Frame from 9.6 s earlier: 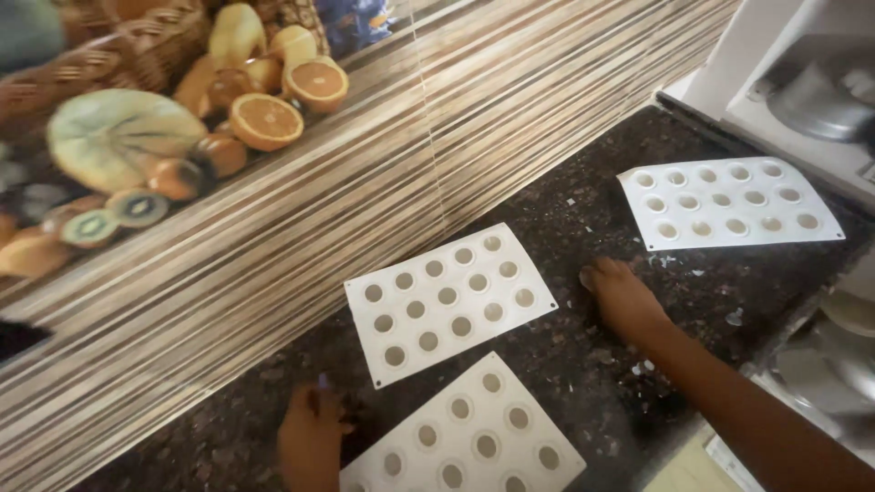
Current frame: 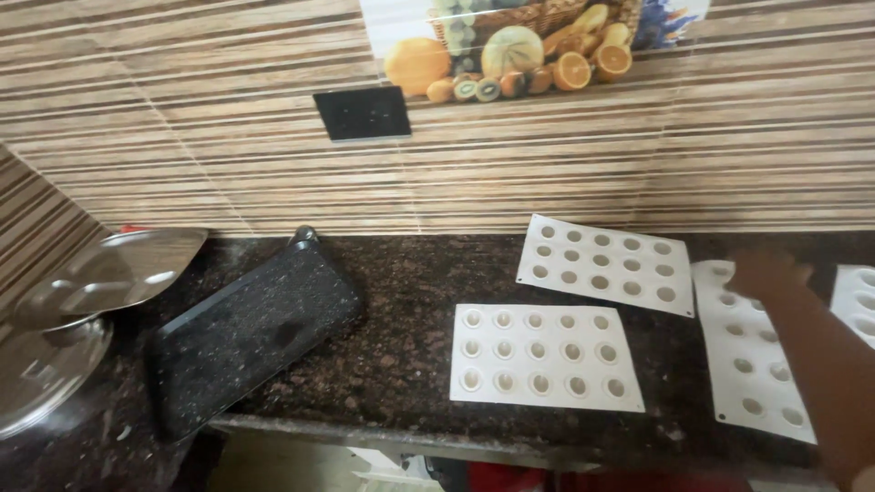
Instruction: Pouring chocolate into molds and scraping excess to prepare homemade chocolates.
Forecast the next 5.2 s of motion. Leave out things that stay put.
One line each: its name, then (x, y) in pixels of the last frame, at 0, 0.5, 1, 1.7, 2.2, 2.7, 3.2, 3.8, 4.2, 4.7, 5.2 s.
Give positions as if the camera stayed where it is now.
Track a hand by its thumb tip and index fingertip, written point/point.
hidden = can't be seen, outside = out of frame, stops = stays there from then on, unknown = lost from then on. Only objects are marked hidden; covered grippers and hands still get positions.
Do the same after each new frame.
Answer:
white silicone mold with brown and pale filled cavities: hidden outside outside outside outside outside outside outside outside outside (329, 372)
white silicone mold with round cavities: (752, 351) hidden hidden hidden hidden hidden hidden hidden hidden (786, 258) (786, 258)

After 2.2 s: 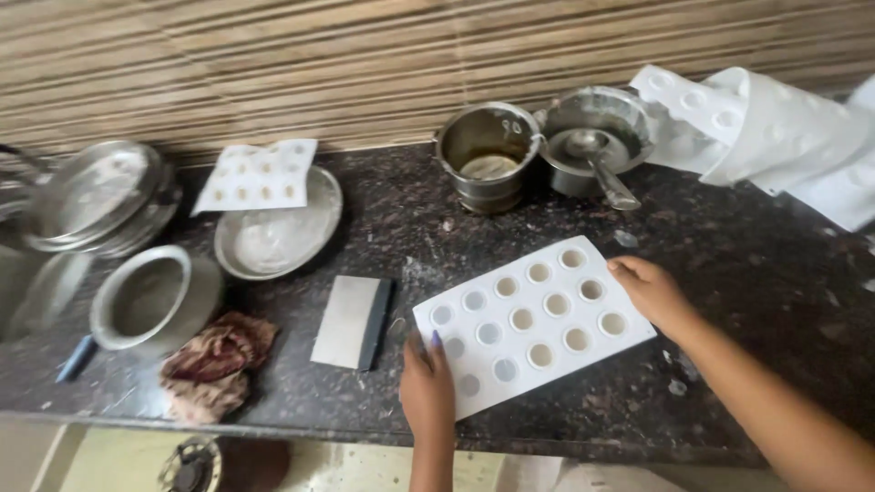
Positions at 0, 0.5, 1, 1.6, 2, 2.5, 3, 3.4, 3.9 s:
white silicone mold with brown and pale filled cavities: (530, 324) (534, 314) (538, 315) (601, 317) (794, 382) outside outside hidden hidden
left hand: (437, 343)/(416, 335) (436, 320)/(433, 327) (434, 314)/(433, 321) (487, 288)/(485, 292) (666, 290)/(660, 294) outside outside outside outside
right hand: (612, 267)/(606, 268) (622, 260)/(618, 262) (633, 263)/(628, 266) (734, 284)/(723, 288) outside outside unknown

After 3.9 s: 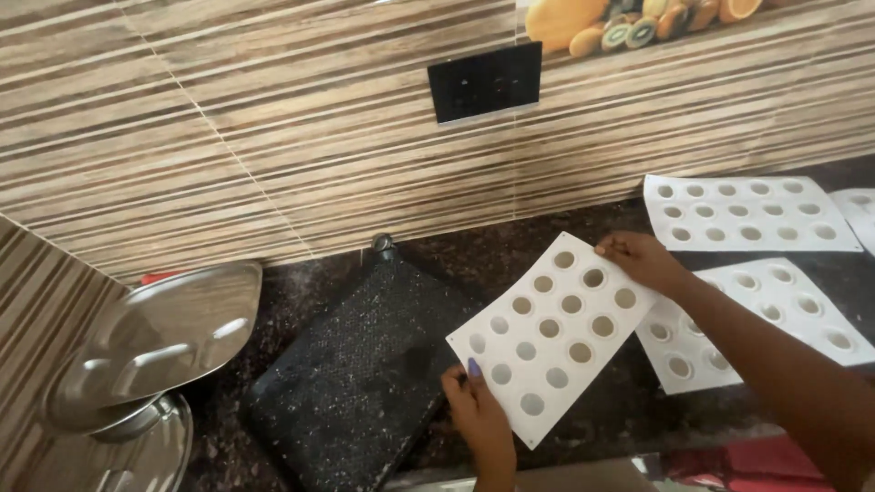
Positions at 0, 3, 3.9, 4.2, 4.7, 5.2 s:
right hand: (599, 253)/(598, 256) outside outside unknown

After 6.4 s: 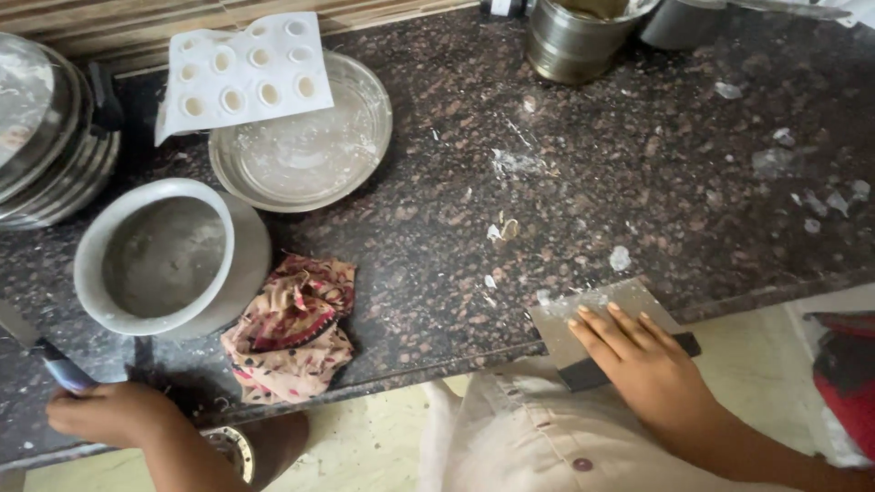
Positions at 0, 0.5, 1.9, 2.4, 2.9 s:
steel bench scraper with dark handle: (611, 332) (611, 340) (627, 265) (786, 236) (815, 201)
knife with blue handle: (48, 354) (49, 356) hidden hidden (384, 226)
right hand: (618, 370)/(574, 317) (606, 361)/(575, 318) (673, 286)/(640, 243) (808, 276)/(770, 230) (786, 217)/(786, 192)

